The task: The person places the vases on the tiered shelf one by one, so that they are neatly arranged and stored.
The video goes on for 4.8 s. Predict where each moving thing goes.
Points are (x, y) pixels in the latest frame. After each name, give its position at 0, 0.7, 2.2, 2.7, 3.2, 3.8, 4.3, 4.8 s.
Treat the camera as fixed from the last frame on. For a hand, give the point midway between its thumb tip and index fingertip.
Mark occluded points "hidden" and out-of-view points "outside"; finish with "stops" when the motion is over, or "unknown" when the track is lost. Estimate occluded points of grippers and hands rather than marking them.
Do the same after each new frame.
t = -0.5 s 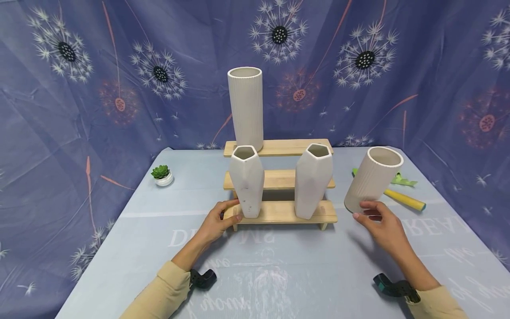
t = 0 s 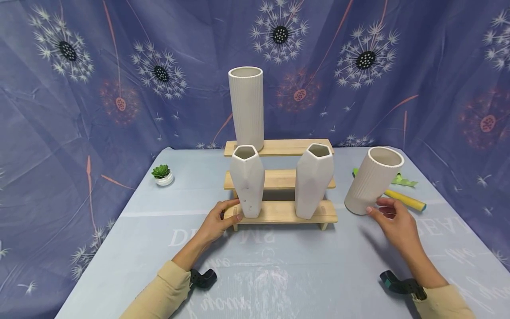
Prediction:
white ribbed cylindrical vase: (372, 181) (372, 181) (372, 181) (372, 180) (380, 160) (372, 126) (342, 107) (318, 107)
right hand: (378, 205) (380, 193) (375, 187) (374, 185) (379, 168) (368, 132) (337, 116) (316, 113)

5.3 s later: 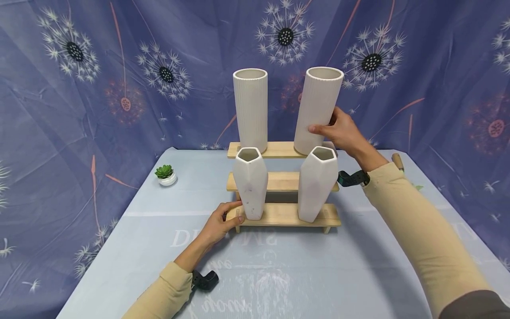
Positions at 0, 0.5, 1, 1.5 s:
right hand: (316, 116) (314, 116) (318, 117) (343, 127)

